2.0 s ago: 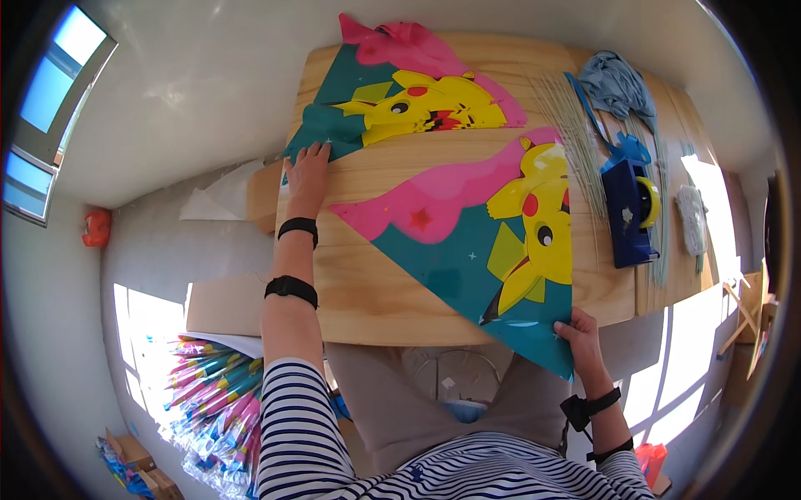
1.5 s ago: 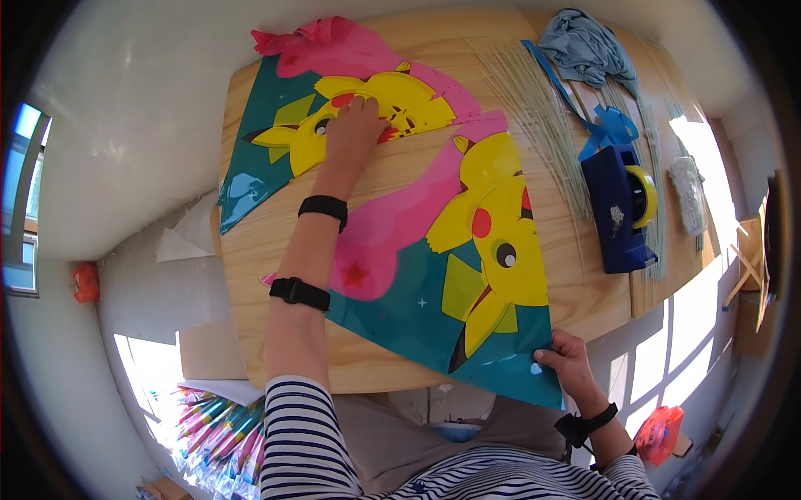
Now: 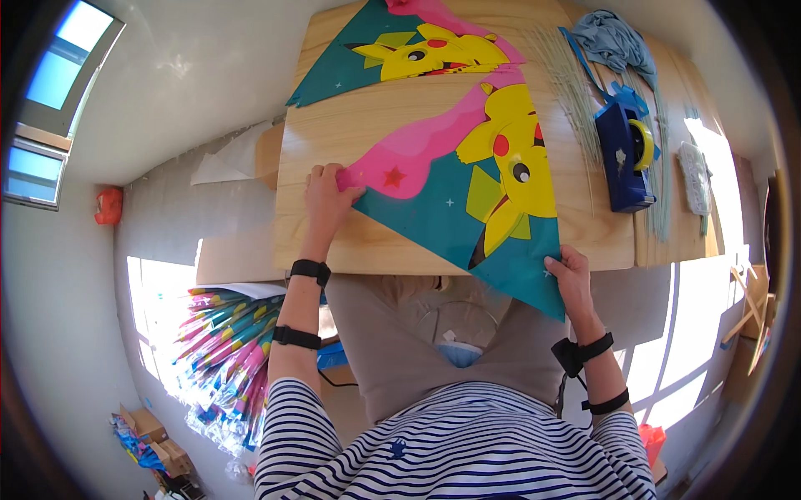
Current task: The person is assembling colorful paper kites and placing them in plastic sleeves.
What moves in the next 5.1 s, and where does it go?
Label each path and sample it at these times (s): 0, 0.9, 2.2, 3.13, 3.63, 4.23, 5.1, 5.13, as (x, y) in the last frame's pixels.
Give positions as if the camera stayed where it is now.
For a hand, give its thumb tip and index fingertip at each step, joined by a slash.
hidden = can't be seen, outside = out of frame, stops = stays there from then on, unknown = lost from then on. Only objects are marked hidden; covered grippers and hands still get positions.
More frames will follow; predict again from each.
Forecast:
Pikachu kite sheet: (471, 185) (432, 209) (433, 180) (460, 165) (465, 169) (462, 203) (451, 206) (450, 207)
left hand: (359, 190)/(344, 170) (353, 245)/(345, 236) (277, 53)/(263, 56) (404, 169)/(387, 130) (435, 258)/(429, 210) (415, 300)/(415, 261) (328, 256)/(316, 232) (340, 260)/(328, 234)
right hand: (546, 261)/(545, 262) (501, 212)/(509, 176) (603, 296)/(601, 302) (521, 267)/(540, 230) (495, 293)/(515, 257) (475, 296)/(487, 258) (442, 282)/(448, 233) (441, 282)/(447, 234)

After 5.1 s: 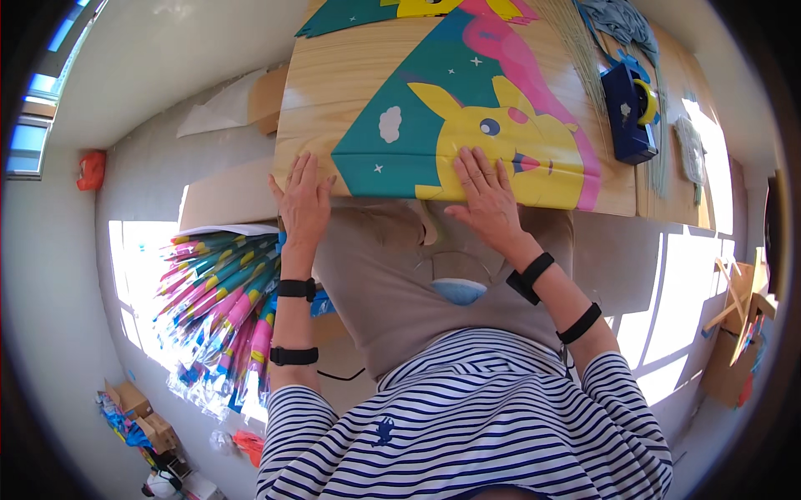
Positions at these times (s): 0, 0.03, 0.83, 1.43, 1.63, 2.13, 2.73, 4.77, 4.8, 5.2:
blue ribbon strip: (628, 62) (628, 62) (628, 62) (628, 62) (628, 62) (628, 62) (628, 62) (616, 52) (616, 62) (603, 54)
left hand: (334, 181)/(323, 154) (347, 184)/(336, 156) (421, 207)/(426, 171) (419, 205)/(423, 170) (427, 203)/(427, 168) (389, 200)/(392, 172) (397, 202)/(398, 173) (386, 227)/(389, 187) stops
right hand: (454, 212)/(464, 160) (453, 212)/(463, 160) (434, 217)/(452, 169) (576, 184)/(600, 171) (470, 206)/(486, 162) (442, 218)/(453, 173) (460, 208)/(478, 167) (635, 67)/(636, 53) (639, 82)/(639, 73) (635, 161)/(635, 162)

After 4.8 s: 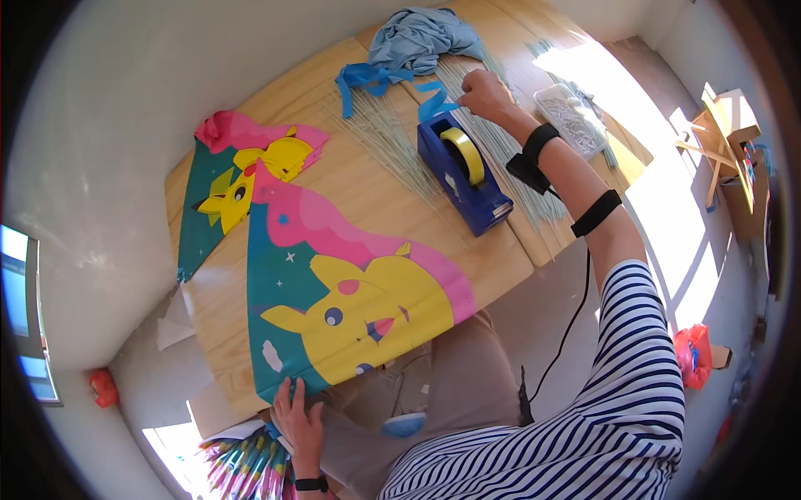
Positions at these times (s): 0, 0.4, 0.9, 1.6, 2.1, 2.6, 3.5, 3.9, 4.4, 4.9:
blue ribbon strip: (433, 100) (417, 106) stops
thin pale green kite rod: hidden (504, 144) (519, 119) (343, 315) (343, 337) (344, 336) (355, 329) stops
left hand: (318, 409)/(300, 384) (318, 405)/(298, 381) (320, 399)/(299, 375) (316, 392)/(303, 381) (323, 361)/(320, 358) stops
right hand: (465, 102)/(460, 91) (514, 189)/(517, 187) (543, 161)/(536, 163) (399, 308)/(393, 309) (381, 330)/(377, 329) (373, 331)/(369, 329) (441, 279)/(440, 277) (437, 279)/(436, 276) (429, 286)/(428, 285) (428, 288)/(425, 286)

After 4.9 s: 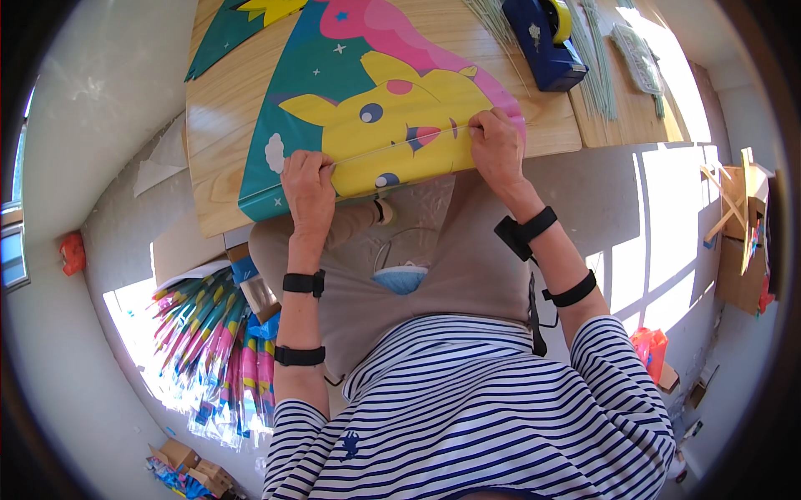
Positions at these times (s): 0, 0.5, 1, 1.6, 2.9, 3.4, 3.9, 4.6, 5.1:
thin pale green kite rod: (379, 147) (375, 150) (372, 151) (373, 151) (366, 134) (374, 130) (370, 133) stops
left hand: (330, 168)/(328, 165) (329, 169)/(327, 166) (332, 166)/(331, 163) (335, 165)/(336, 164) (308, 125)/(296, 102) (313, 155)/(311, 142) (315, 156)/(314, 150) stops
right hand: (476, 126)/(473, 124) (455, 141)/(457, 118) (413, 197)/(410, 147) (415, 197)/(410, 146) (439, 95)/(442, 64) (441, 169)/(438, 144) (414, 167)/(418, 124) stops

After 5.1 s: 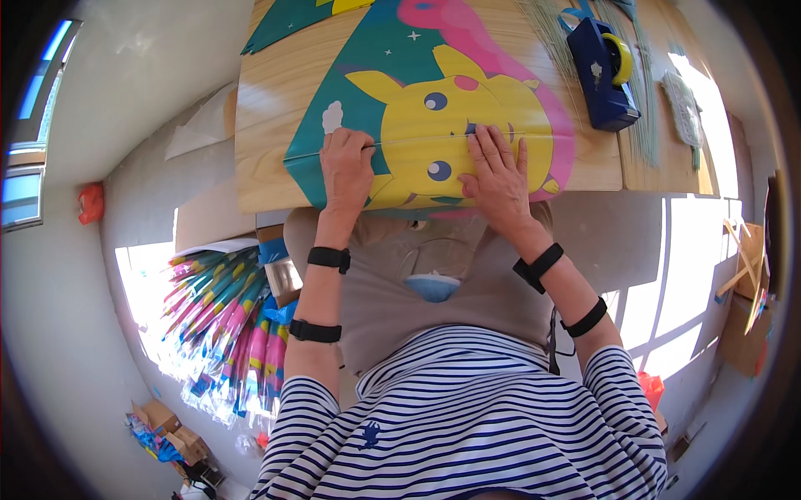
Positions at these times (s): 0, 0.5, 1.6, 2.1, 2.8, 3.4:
thin pale green kite rod: (423, 137) (442, 137) stops
left hand: (371, 151)/(370, 145) (368, 179)/(369, 173) (430, 219)/(431, 210) (428, 212)/(429, 202) (444, 220)/(446, 210) (474, 200)/(475, 187)
right hand: (463, 178)/(473, 137) (561, 167)/(570, 155) (560, 123)/(564, 119) (564, 118)/(566, 115) (627, 147)/(630, 151) (643, 167)/(643, 170)

